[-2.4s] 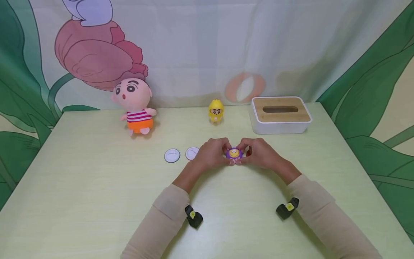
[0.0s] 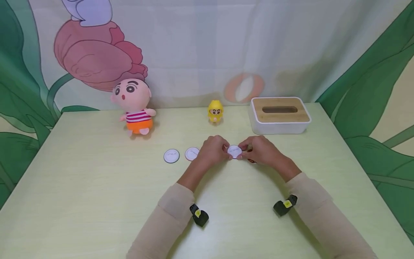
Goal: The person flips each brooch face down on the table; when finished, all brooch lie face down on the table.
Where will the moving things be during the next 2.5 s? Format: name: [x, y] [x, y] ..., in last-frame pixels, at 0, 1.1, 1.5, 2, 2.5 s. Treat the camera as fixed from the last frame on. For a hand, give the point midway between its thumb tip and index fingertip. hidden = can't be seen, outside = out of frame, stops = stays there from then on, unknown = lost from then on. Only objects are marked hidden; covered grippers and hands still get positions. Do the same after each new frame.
left hand: [229, 151] [249, 158] [249, 154] [247, 147] [253, 152]
right hand: [237, 150] [252, 154] [253, 154] [255, 147] [261, 150]

